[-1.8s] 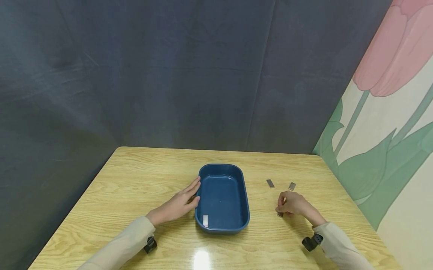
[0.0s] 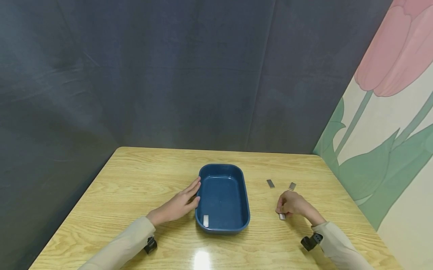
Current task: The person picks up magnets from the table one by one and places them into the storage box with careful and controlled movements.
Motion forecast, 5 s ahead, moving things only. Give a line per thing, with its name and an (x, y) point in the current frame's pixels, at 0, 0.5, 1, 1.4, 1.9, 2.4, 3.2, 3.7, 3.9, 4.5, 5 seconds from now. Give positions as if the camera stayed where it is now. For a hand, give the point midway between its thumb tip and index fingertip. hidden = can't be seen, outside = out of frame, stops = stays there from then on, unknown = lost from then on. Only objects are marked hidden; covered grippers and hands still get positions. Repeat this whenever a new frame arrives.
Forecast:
small rectangular silver magnet: (282, 216) (281, 215) (277, 213) (274, 211) (274, 210) (272, 206) (269, 202) (267, 199) (266, 198) (264, 197) (260, 196)
right hand: (283, 211) (282, 209) (279, 207) (277, 205) (277, 204) (277, 200) (273, 195) (272, 193) (270, 192) (268, 191) (263, 191)

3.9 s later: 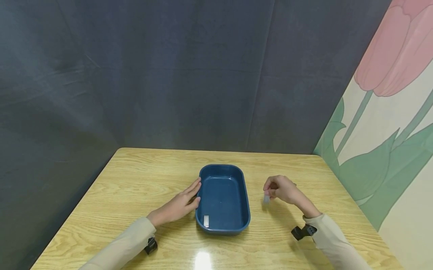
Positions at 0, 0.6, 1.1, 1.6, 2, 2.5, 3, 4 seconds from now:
small rectangular silver magnet: (267, 199) (264, 197) (260, 197) (255, 197) (253, 197) (249, 197) (246, 197) (243, 201)
right hand: (270, 192) (268, 191) (263, 191) (259, 192) (257, 191) (253, 191) (251, 192) (247, 198)

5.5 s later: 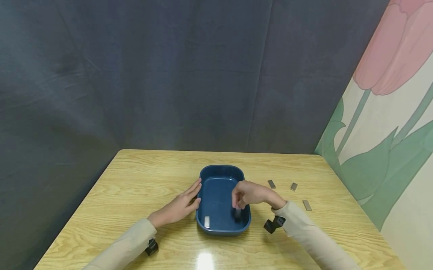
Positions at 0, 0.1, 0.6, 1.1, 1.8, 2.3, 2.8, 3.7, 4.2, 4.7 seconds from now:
small rectangular silver magnet: (237, 212) (238, 213) (237, 216) (236, 219) stops

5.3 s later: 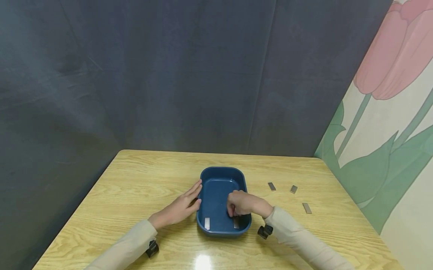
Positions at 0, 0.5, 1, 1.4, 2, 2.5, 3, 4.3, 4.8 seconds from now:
right hand: (240, 214) (241, 213) (242, 212) (238, 213) (239, 210) (240, 207) (242, 205) (246, 201) (249, 200)

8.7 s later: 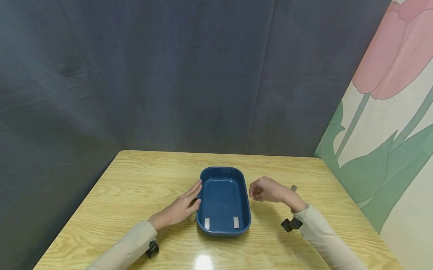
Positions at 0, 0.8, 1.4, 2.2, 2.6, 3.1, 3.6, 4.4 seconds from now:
right hand: (258, 198) (265, 196) (269, 196) (274, 197) (276, 198) (277, 199) (279, 201) (283, 199)

